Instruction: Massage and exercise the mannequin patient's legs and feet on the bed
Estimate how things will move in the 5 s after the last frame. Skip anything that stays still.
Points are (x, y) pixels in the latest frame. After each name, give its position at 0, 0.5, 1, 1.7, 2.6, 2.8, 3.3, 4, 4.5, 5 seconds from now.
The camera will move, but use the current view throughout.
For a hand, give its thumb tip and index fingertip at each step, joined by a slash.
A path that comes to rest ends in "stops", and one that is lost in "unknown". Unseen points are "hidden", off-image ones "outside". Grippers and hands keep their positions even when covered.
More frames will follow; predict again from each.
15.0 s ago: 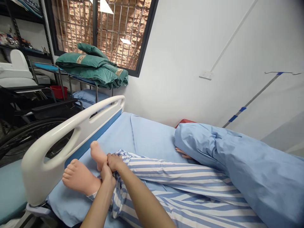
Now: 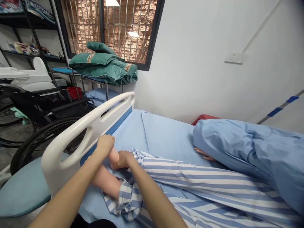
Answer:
left hand: (112, 141)/(112, 142) (109, 143)/(110, 143) (108, 143)/(106, 145) (113, 141)/(112, 141) (107, 143)/(107, 144) (109, 143)/(108, 145) (113, 140)/(112, 141) (105, 145)/(104, 144) (109, 143)/(109, 145) (112, 142)/(113, 142)

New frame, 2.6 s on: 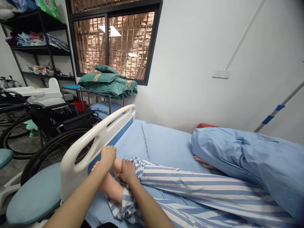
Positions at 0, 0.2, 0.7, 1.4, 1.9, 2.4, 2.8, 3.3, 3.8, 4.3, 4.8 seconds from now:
left hand: (113, 150)/(113, 152) (114, 150)/(113, 152) (117, 148)/(117, 149) (111, 152)/(110, 151) (114, 151)/(114, 152) (117, 150)/(117, 150) (112, 158)/(112, 150) (101, 164)/(98, 162) (101, 163)/(100, 165) (107, 161)/(105, 166) (100, 164)/(99, 164)
right hand: (116, 178)/(123, 164) (116, 178)/(123, 164) (116, 175)/(123, 163) (116, 178)/(123, 163) (116, 177)/(123, 164) (116, 176)/(123, 163) (116, 178)/(123, 163) (117, 178)/(123, 163) (105, 197)/(109, 182) (107, 201)/(112, 182) (106, 201)/(112, 183)

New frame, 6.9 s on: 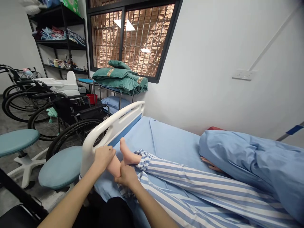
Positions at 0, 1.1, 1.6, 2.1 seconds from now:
left hand: (112, 149)/(111, 152) (118, 147)/(116, 149) (115, 149)/(113, 152) unknown

